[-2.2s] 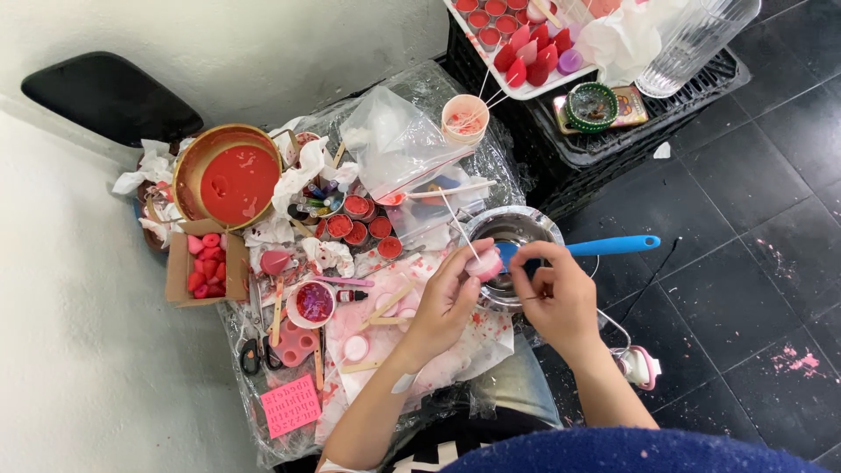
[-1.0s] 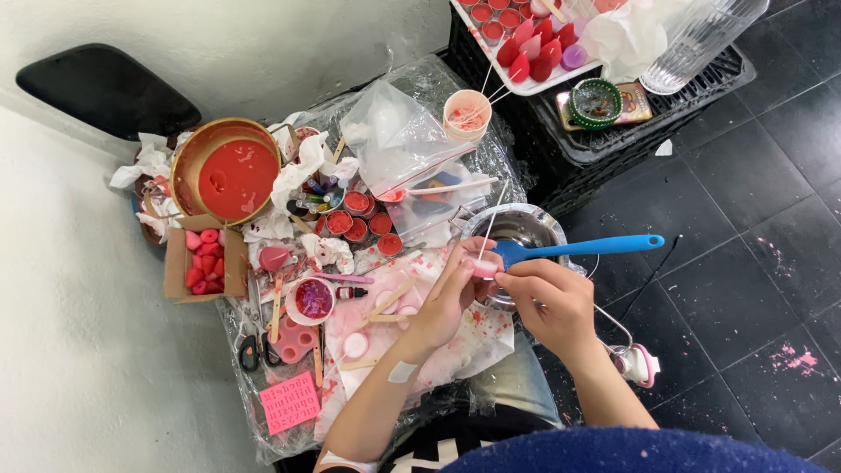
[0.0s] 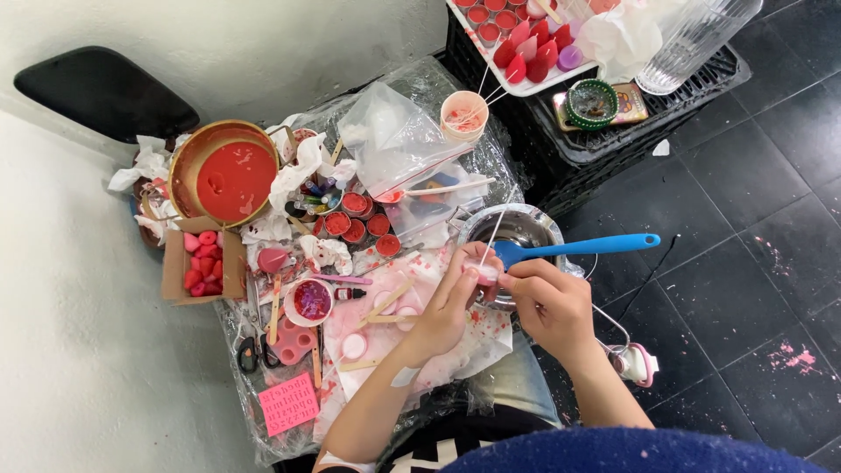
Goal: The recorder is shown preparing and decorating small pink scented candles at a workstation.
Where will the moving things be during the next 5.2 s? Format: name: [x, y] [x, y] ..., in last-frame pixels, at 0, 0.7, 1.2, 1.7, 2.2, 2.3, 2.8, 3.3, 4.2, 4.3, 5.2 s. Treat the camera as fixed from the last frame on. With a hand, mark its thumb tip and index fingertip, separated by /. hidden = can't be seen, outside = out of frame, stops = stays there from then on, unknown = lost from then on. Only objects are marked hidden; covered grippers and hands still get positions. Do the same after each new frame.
left hand: [473, 271]/[492, 255] [475, 275]/[493, 253] [475, 273]/[495, 252] [475, 276]/[494, 251] [479, 268]/[489, 243] [485, 267]/[490, 247] [501, 285]/[492, 245] [480, 274]/[493, 234] [495, 278]/[500, 242] [492, 283]/[498, 244] [480, 274]/[495, 240]
right hand: [510, 281]/[506, 281] [522, 269]/[526, 267] [510, 275]/[507, 277] [517, 264]/[518, 264] [518, 266]/[523, 258] [519, 266]/[521, 257] [508, 273]/[527, 271] [519, 264]/[519, 255] [514, 271]/[512, 264] [518, 269]/[516, 262] [522, 270]/[518, 262]

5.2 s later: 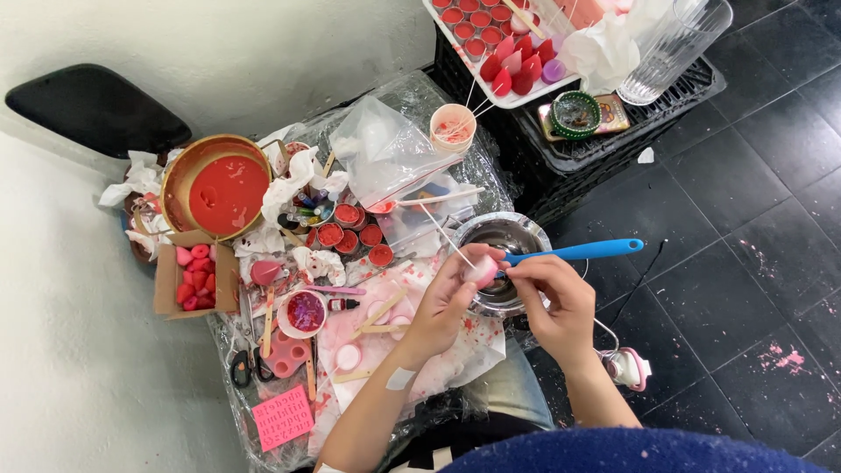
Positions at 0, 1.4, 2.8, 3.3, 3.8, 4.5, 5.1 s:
left hand: [476, 284]/[489, 249] [483, 276]/[492, 240] [491, 282]/[486, 235] [486, 281]/[491, 232] [490, 285]/[487, 234] [492, 291]/[494, 237] [487, 273]/[483, 241]
right hand: [517, 278]/[513, 271] [510, 281]/[508, 273] [502, 283]/[510, 276] [504, 278]/[511, 265] [507, 284]/[522, 280] [507, 275]/[504, 255] [508, 279]/[513, 269]

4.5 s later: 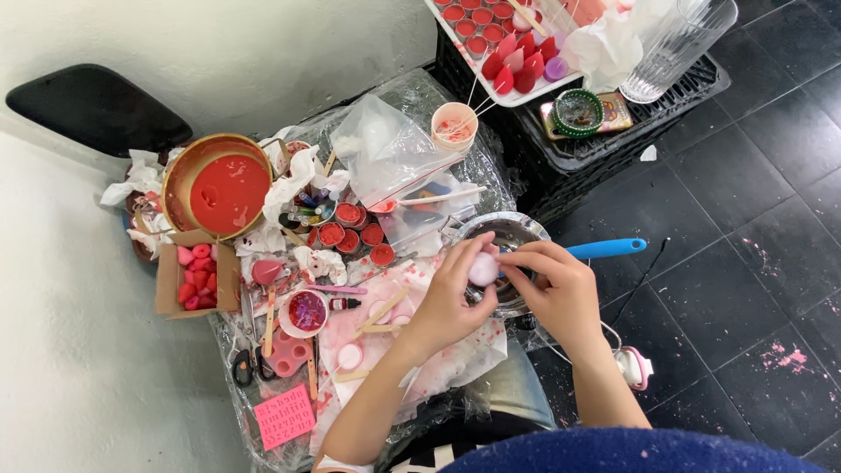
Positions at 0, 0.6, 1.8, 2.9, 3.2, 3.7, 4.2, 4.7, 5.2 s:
small round pink candle with wick: [482, 269] [470, 263] [474, 258] [480, 261] [482, 262] [482, 260] [478, 256] [470, 268] [443, 313]
left hand: [491, 288]/[492, 233] [486, 270]/[482, 238] [469, 263]/[481, 235] [478, 267]/[489, 245] [477, 267]/[490, 244] [477, 265]/[490, 243] [478, 269]/[481, 235] [485, 282]/[476, 247] [480, 331]/[447, 282]
right hand: [506, 272]/[503, 251] [507, 276]/[512, 266] [514, 265]/[516, 256] [501, 273]/[499, 266] [510, 265]/[509, 258] [504, 271]/[505, 266] [504, 276]/[503, 269] [497, 274]/[506, 269] [486, 271]/[503, 269]

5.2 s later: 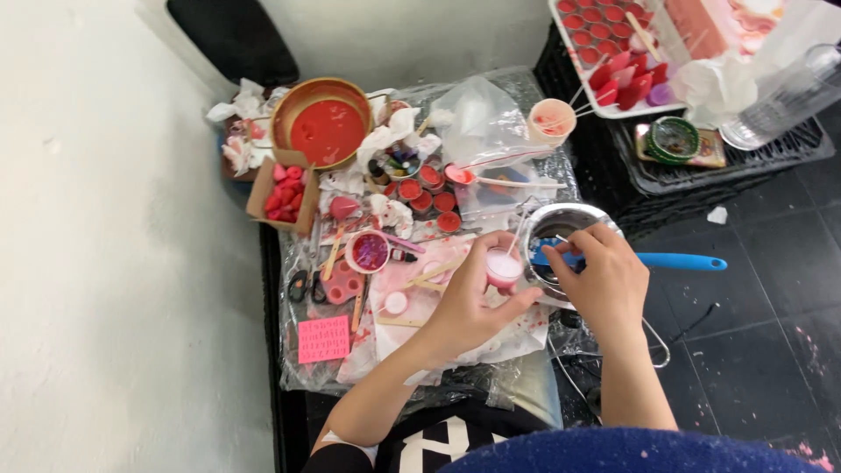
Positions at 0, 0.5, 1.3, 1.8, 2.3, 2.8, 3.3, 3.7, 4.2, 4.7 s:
small round pink candle with wick: [503, 268] [346, 232] [344, 192] [360, 190] [386, 184] [393, 190] [390, 190] [390, 190] [423, 187] [439, 187]
crumpled white paper tissue: [386, 138] [386, 138] [346, 134] [353, 152] [369, 150] [385, 158] [401, 185] [404, 184] [409, 200] [424, 207]
left hand: [534, 294]/[515, 242] [354, 244]/[338, 208] [354, 206]/[346, 178] [387, 184]/[370, 169] [399, 193]/[381, 177] [403, 198]/[383, 182] [389, 206]/[389, 171] [391, 207]/[380, 162] [376, 195]/[378, 171] [359, 201]/[358, 208]
right hand: [547, 249]/[564, 251] [460, 207]/[448, 202] [371, 130]/[380, 119] [400, 189]/[388, 153] [407, 191]/[397, 153] [420, 198]/[407, 164] [431, 197]/[418, 187] [423, 211]/[416, 194] [442, 182]/[419, 177] [454, 184]/[428, 185]

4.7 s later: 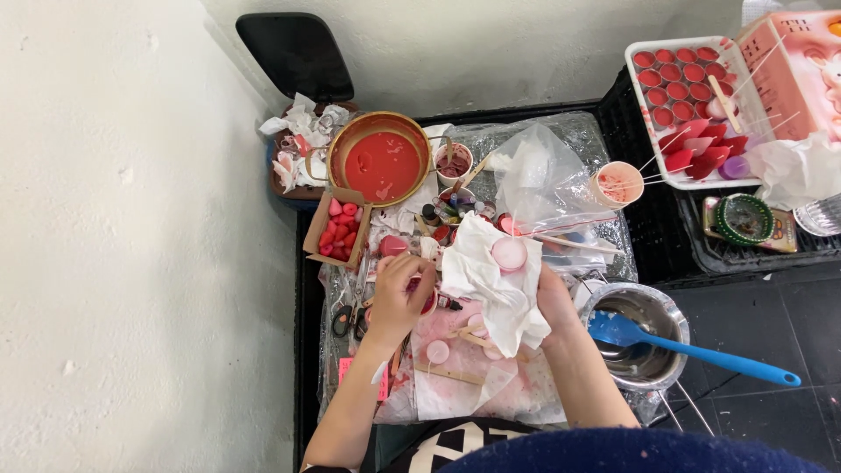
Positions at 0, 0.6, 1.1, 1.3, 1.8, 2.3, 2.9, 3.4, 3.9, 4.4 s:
small round pink candle with wick: [509, 254] [623, 277] [663, 305] [647, 299] [608, 284] [602, 288] [595, 281] [581, 274] [580, 280] [572, 277]
crumpled white paper tissue: [497, 280] [592, 287] [651, 324] [638, 322] [604, 325] [590, 323] [579, 326] [579, 328] [584, 333] [571, 320]
left hand: [431, 269]/[428, 275] [564, 313]/[573, 283] [612, 327]/[626, 274] [637, 342]/[653, 263] [607, 313]/[625, 286] [602, 321]/[611, 283] [595, 312]/[599, 262] [601, 316]/[592, 265] [598, 316]/[590, 267] [575, 308]/[588, 264]
right hand: [527, 254]/[496, 249] [652, 292]/[626, 271] [692, 307]/[656, 284] [653, 306]/[625, 290] [617, 309]/[590, 293] [624, 291]/[585, 279] [593, 292]/[569, 283] [601, 283]/[563, 281] [589, 293]/[571, 271] [590, 283]/[573, 264]

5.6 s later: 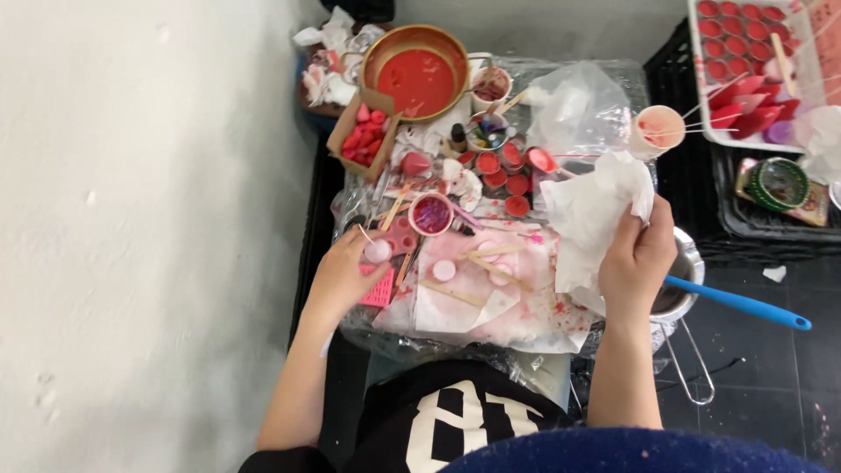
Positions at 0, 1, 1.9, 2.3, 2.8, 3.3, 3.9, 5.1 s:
small round pink candle with wick: [377, 250] [370, 279] [359, 276] [352, 286] stops
crumpled white paper tissue: [594, 218] [607, 261] [590, 259] [592, 260] [586, 264] [588, 265] [578, 255] [446, 184]
left hand: [390, 265]/[382, 232] [382, 289]/[360, 264] [370, 288]/[348, 268] [362, 296]/[343, 279] [365, 291]/[344, 272] [367, 294]/[341, 268] [363, 301]/[324, 283] [367, 308]/[317, 304]
right hand: [635, 209]/[630, 196] [648, 264]/[647, 257] [625, 262]/[629, 258] [630, 267]/[633, 264] [622, 265]/[626, 265] [622, 274]/[626, 267] [607, 255]/[614, 251] [500, 223]/[503, 197]

